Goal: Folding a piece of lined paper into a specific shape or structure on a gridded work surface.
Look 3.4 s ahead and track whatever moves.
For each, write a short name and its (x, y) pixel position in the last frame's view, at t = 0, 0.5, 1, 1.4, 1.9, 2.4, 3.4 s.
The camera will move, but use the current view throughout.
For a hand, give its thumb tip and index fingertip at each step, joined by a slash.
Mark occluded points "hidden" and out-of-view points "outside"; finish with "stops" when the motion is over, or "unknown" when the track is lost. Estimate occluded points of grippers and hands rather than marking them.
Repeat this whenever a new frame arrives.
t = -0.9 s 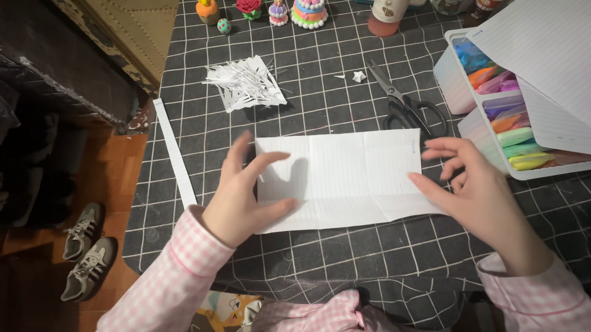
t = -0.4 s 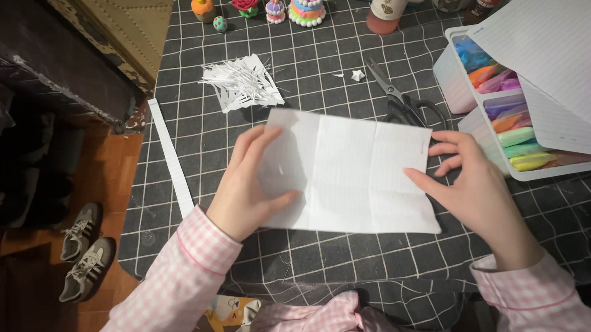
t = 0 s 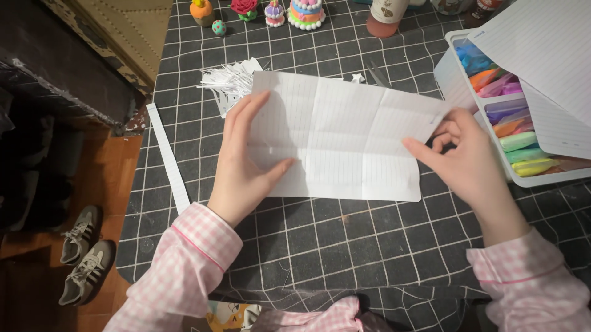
creased sheet of lined paper: (344, 143) (337, 140) (337, 153) (339, 154) (341, 148) (345, 141) (343, 129)
left hand: (292, 160)/(266, 97) (288, 143)/(276, 98) (298, 156)/(295, 114) (296, 161)/(298, 110) (295, 158)/(291, 104) (295, 148)/(287, 92) (274, 124)/(276, 107)
right hand: (407, 143)/(430, 127) (406, 119)/(408, 109) (394, 132)/(401, 116) (389, 138)/(393, 115) (398, 140)/(402, 117) (404, 137)/(409, 114) (415, 127)/(416, 108)

